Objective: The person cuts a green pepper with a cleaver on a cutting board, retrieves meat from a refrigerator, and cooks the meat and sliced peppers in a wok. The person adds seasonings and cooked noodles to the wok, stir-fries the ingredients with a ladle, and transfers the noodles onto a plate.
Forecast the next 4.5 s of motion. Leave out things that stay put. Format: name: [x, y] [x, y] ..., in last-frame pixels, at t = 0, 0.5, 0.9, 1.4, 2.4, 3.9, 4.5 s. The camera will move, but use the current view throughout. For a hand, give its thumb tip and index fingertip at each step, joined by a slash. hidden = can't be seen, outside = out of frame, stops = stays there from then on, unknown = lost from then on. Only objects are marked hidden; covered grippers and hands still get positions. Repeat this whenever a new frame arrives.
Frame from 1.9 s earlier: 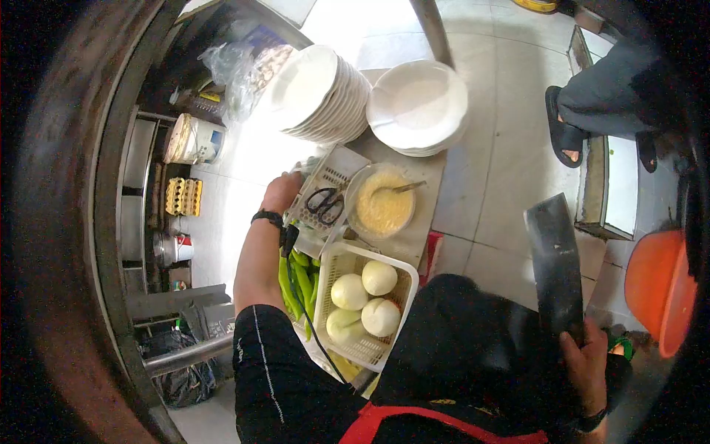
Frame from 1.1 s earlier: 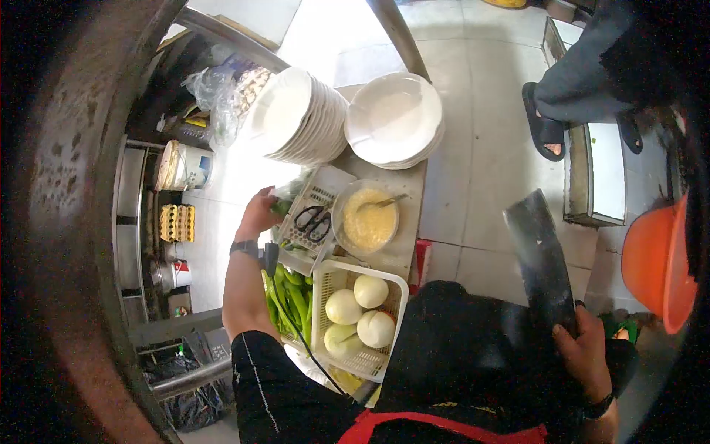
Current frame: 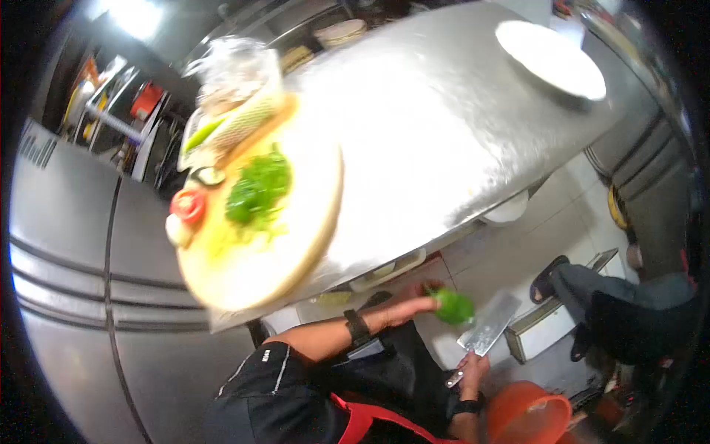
steel cleaver: [488, 326] [476, 391] [196, 281] [180, 272] [183, 279] [184, 248] [187, 249]
green bell pepper: [453, 306] [170, 276] [186, 262] [195, 260] [177, 269] [187, 141] [187, 141]
left hand: [436, 302]/[446, 287] [159, 323]/[135, 285] [163, 289]/[150, 254] [169, 275]/[160, 247] [154, 265]/[158, 254] [184, 267]/[184, 256] [192, 277]/[190, 263]
right hand: [472, 349]/[472, 350] outside [198, 373]/[219, 387] [174, 343]/[187, 352] [192, 331]/[209, 334] [200, 317]/[211, 314] [206, 312]/[213, 308]

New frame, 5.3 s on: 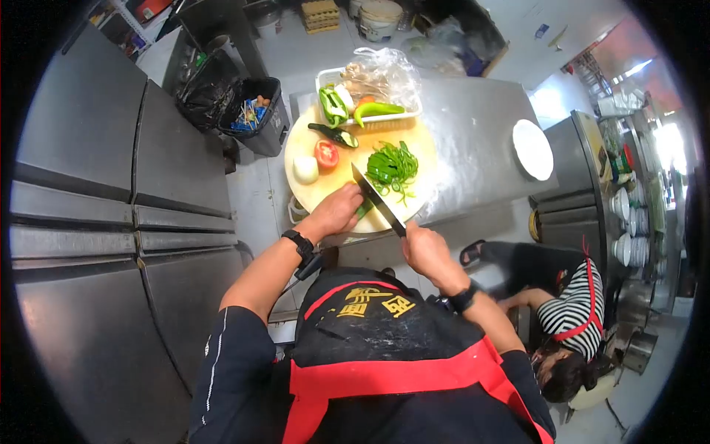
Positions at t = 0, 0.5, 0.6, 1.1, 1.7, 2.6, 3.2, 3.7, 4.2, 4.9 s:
steel cleaver: [378, 200] [376, 201] [378, 208] [375, 209] [373, 209] [364, 212] [358, 218] [355, 218] [352, 218] [429, 167]
left hand: [354, 211]/[356, 202] [352, 214]/[355, 205] [350, 215]/[353, 205] [350, 218]/[351, 207] [346, 220]/[357, 207] [340, 219]/[342, 210] [340, 218]/[338, 212] [339, 221]/[337, 215] [337, 221]/[336, 217] [371, 198]/[372, 188]
right hand: [408, 241]/[412, 237] [408, 242]/[413, 238] [408, 242]/[413, 239] [406, 247]/[411, 243] [408, 249]/[409, 245] [398, 249]/[402, 246] [393, 251]/[398, 248] [391, 250]/[396, 247] [383, 249]/[392, 246] [453, 211]/[462, 213]

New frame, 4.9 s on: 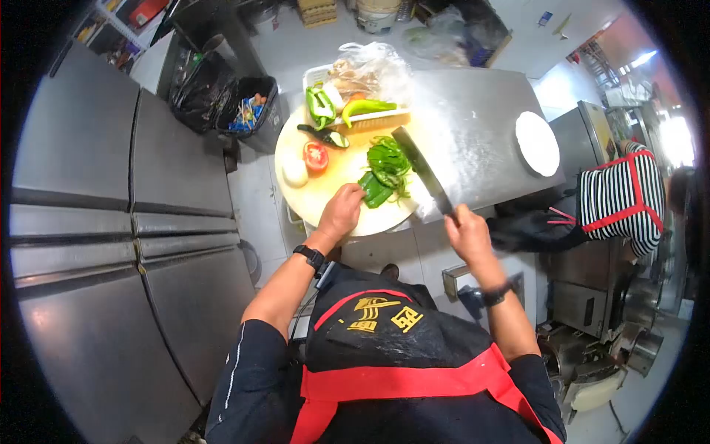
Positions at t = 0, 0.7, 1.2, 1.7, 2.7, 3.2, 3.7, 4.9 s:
steel cleaver: [420, 169] [429, 183] [403, 197] hidden hidden hidden hidden hidden
sliced green pepper strips: [388, 162] [395, 175] [392, 165] hidden hidden hidden hidden [295, 317]
steel refrigerator door: [107, 350] [107, 350] [107, 350] [107, 350] [107, 350] [107, 350] [107, 350] [226, 404]
left hand: [361, 202]/[362, 191] [402, 195]/[408, 153] [392, 185]/[399, 159] [403, 297]/[418, 291] [370, 395]/[372, 393] [368, 397]/[370, 393] [394, 386]/[395, 383] [307, 396]/[281, 396]
right hand: [446, 215]/[457, 217] [422, 213]/[423, 221] [365, 217]/[364, 213] outside outside outside [215, 311]/[215, 308] [251, 324]/[257, 309]

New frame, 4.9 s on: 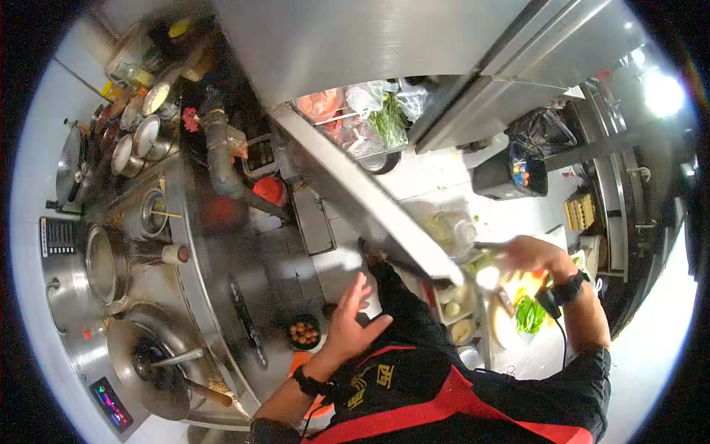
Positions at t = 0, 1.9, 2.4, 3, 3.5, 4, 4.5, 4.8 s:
steel refrigerator door: [361, 194] hidden hidden [273, 202] [312, 210] [329, 142] stops
handful of raw meat slices: hidden hidden hidden [326, 139] [379, 143] [185, 357] [164, 367] [164, 367]

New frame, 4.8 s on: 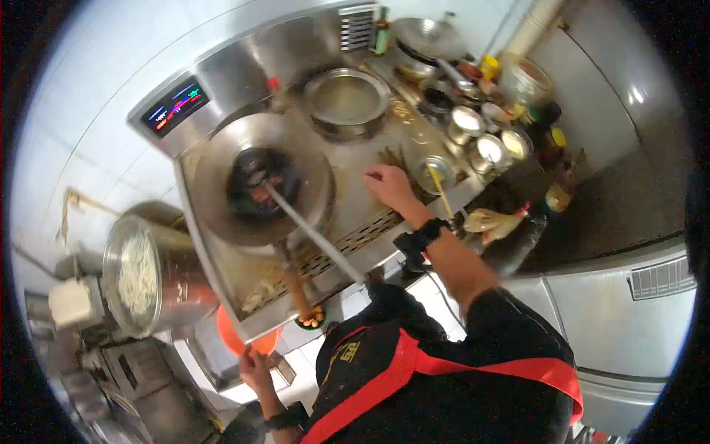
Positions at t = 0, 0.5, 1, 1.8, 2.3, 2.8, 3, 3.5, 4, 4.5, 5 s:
long steel ladle: [294, 216] [294, 216] [294, 216] [294, 216] [294, 216] [294, 216] [294, 216] [294, 216] [310, 222] [299, 228] [306, 230]
small strainer with yellow handle: [435, 175] [434, 173] [409, 136] [378, 117] [405, 112] [422, 158] [433, 155] [433, 164] stops
left hand: [258, 348]/[254, 342] [443, 193]/[444, 198] [407, 154]/[403, 153] [377, 123]/[372, 125] [398, 119]/[397, 112] [431, 177]/[425, 180] [442, 180]/[431, 181] [262, 329]/[265, 322] [310, 350]/[309, 342] [319, 344]/[313, 334] [354, 408]/[345, 408]
right hand: [367, 178]/[369, 175] [450, 171]/[452, 170] [448, 146]/[445, 152] [412, 143]/[408, 147] [423, 140]/[423, 144] [442, 127]/[445, 130] [439, 133]/[443, 131] [345, 207]/[340, 212] [358, 263]/[348, 238] [346, 261]/[336, 238] [366, 255]/[356, 237]

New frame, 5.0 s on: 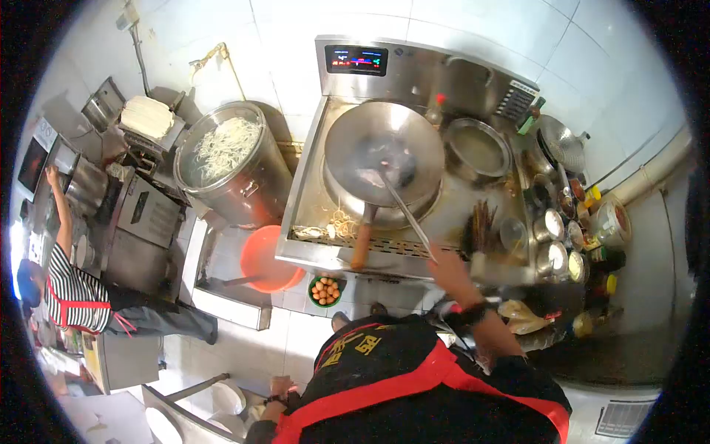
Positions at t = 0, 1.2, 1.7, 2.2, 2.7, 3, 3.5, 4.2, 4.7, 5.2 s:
steel cleaver: hidden hidden outside outside outside outside outside [377, 172] [462, 146] hidden
sliced green pepper strips: hidden outside outside outside outside outside outside [347, 161] [379, 158] [379, 158]
long steel ladle: [403, 208] hidden hidden hidden hidden hidden [422, 214] [422, 214] [422, 214] hidden
left hand: [299, 383]/[292, 377] [303, 393]/[307, 393] outside outside outside outside outside [378, 163]/[357, 136] [418, 130]/[418, 113] [301, 246]/[300, 237]
right hand: [432, 255]/[433, 238] [427, 236]/[429, 228] [285, 441]/[285, 434] outside outside outside outside [375, 232]/[375, 231] [461, 218]/[463, 221] [424, 182]/[424, 192]

